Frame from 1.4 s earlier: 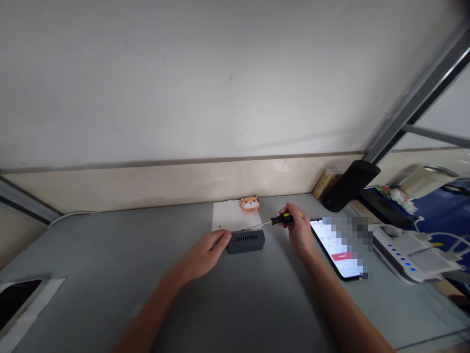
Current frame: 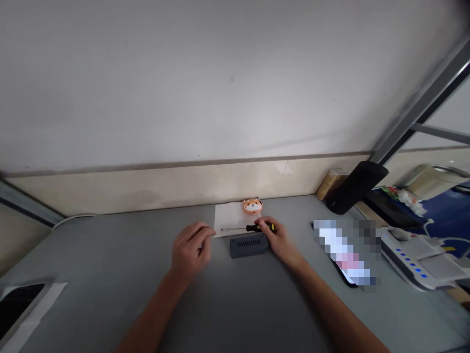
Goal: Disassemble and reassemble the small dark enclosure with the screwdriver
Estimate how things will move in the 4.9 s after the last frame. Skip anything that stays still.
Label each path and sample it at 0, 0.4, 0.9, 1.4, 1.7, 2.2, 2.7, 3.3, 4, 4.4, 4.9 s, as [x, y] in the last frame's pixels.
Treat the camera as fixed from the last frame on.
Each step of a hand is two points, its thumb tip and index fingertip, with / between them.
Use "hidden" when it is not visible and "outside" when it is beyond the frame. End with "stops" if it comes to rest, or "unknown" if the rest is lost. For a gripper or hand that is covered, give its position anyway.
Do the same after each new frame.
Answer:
black and yellow screwdriver: [251, 227] [247, 229] [269, 220] [284, 226] [284, 227] [282, 228] [280, 224] [271, 216] [285, 225] [281, 257] [281, 262]
dark enclosure base: [249, 246] [249, 246] [247, 249] [243, 251] [244, 251] [244, 251] [245, 249] [241, 249] [243, 247] [246, 252] [247, 258]
dark enclosure lid with red lettering: hidden hidden hidden hidden hidden hidden hidden hidden [243, 243] [246, 249] [247, 257]
left hand: [204, 232]/[216, 238] [200, 234]/[212, 242] [236, 249]/[250, 246] [237, 249]/[249, 243] [241, 248]/[252, 241] [243, 249]/[255, 240] [242, 249]/[256, 241] [224, 236]/[230, 241] [234, 240]/[235, 237] [236, 241]/[238, 244] [234, 247]/[236, 251]
right hand: [257, 220]/[254, 227] [251, 225]/[247, 227] [280, 207]/[273, 217] [293, 204]/[293, 220] [292, 205]/[291, 221] [290, 206]/[290, 220] [291, 204]/[287, 219] [274, 212]/[273, 215] [294, 207]/[290, 222] [279, 234]/[288, 259] [279, 235]/[287, 260]

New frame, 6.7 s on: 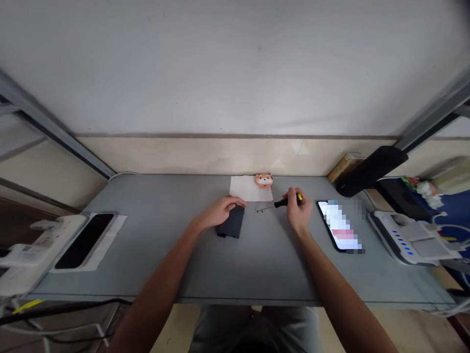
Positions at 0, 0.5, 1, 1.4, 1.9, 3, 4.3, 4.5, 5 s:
black and yellow screwdriver: [279, 203] [269, 205] [287, 203] [287, 202] [281, 202] [273, 206] [287, 199] [288, 199] [292, 197]
dark enclosure base: [231, 222] [231, 221] [231, 222] [239, 229] [240, 228] [236, 227] [238, 228] [238, 228] [241, 230]
dark enclosure lid with red lettering: [231, 221] [231, 220] [231, 221] [239, 228] [240, 227] [236, 226] [238, 226] [238, 226] [241, 228]
left hand: [234, 205]/[246, 208] [235, 203]/[247, 209] [244, 211]/[247, 211] [248, 211]/[253, 215] [244, 205]/[251, 208] [247, 205]/[251, 209] [242, 191]/[243, 192] [241, 192]/[242, 193] [249, 225]/[249, 215]
right hand: [290, 184]/[284, 199] [276, 191]/[272, 203] [300, 186]/[293, 197] [297, 185]/[292, 198] [292, 186]/[287, 198] [281, 188]/[276, 201] [300, 185]/[292, 195] [301, 184]/[294, 195] [305, 183]/[298, 193]

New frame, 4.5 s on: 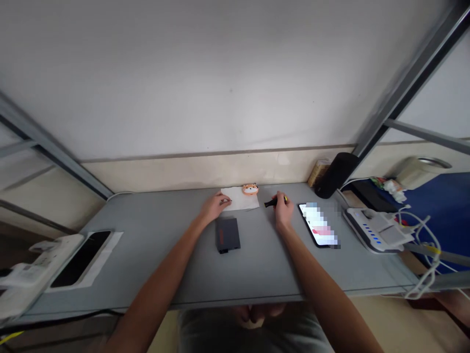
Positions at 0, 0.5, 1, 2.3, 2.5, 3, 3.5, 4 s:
black and yellow screwdriver: [269, 203] [272, 201] [275, 214] [255, 216] [260, 210] [269, 206] [271, 205] [258, 220]
dark enclosure base: [228, 235] [231, 237] [242, 226] stops
dark enclosure lid with red lettering: [228, 233] [231, 235] [242, 224] stops
left hand: [229, 202]/[230, 203] [235, 230]/[236, 222] [236, 217]/[229, 221] [240, 224]/[240, 221] [240, 221]/[241, 224] [229, 198]/[229, 200] [231, 225]/[233, 208] [238, 238]/[238, 205]
right hand: [277, 189]/[274, 199] [281, 188]/[277, 197] [281, 195]/[278, 209] [266, 198]/[261, 212] [273, 192]/[267, 205] [281, 192]/[274, 202] [283, 191]/[277, 201] [264, 206]/[262, 220]

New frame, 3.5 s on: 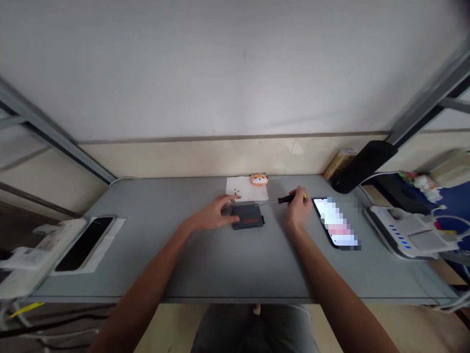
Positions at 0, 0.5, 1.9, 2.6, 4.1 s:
black and yellow screwdriver: [283, 199] [269, 215] [264, 210] [258, 211] [287, 198]
dark enclosure lid with red lettering: [248, 215] [247, 217] [262, 212] [270, 211] [270, 211]
left hand: [238, 218]/[240, 199] [244, 232]/[245, 197] [244, 230]/[246, 197] [221, 208]/[232, 206] [250, 221]/[253, 203]
right hand: [299, 184]/[290, 195] [277, 201]/[274, 216] [271, 196]/[269, 210] [257, 203]/[252, 214] [301, 190]/[294, 193]

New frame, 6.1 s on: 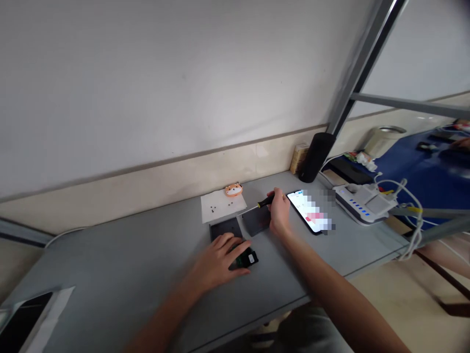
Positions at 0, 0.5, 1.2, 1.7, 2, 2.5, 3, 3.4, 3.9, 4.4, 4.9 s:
black and yellow screwdriver: [262, 203] [264, 202] [251, 212] [243, 218] [241, 218] [241, 219] [241, 214] [245, 218] stops
left hand: [250, 271]/[252, 244] [209, 231]/[215, 227] [201, 228]/[206, 228] [201, 230]/[207, 230] [204, 230]/[208, 230] stops
right hand: [274, 190]/[269, 195] [274, 190]/[271, 194] [267, 196]/[261, 205] [249, 195]/[248, 211] [248, 194]/[247, 210] [250, 197]/[247, 210] [252, 195]/[248, 208] [254, 197]/[252, 211] [253, 193]/[252, 207] stops

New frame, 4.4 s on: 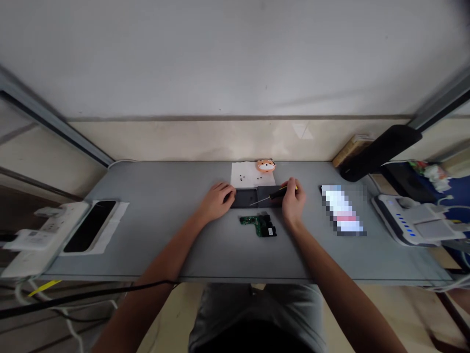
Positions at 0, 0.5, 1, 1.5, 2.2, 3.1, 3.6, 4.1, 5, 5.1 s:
left hand: [231, 193]/[234, 198] [232, 193]/[235, 198] [232, 193]/[234, 198] [232, 193]/[234, 198] [232, 193]/[234, 199] [233, 194]/[235, 199] [234, 194]/[237, 199] [233, 194]/[235, 200] [254, 218]/[245, 216] [255, 220]/[246, 216]
right hand: [290, 174]/[282, 188] [290, 174]/[282, 188] [289, 175]/[282, 188] [286, 177]/[279, 192] [283, 178]/[277, 193] [283, 179]/[277, 193] [281, 180]/[275, 195] [293, 176]/[284, 190] stops

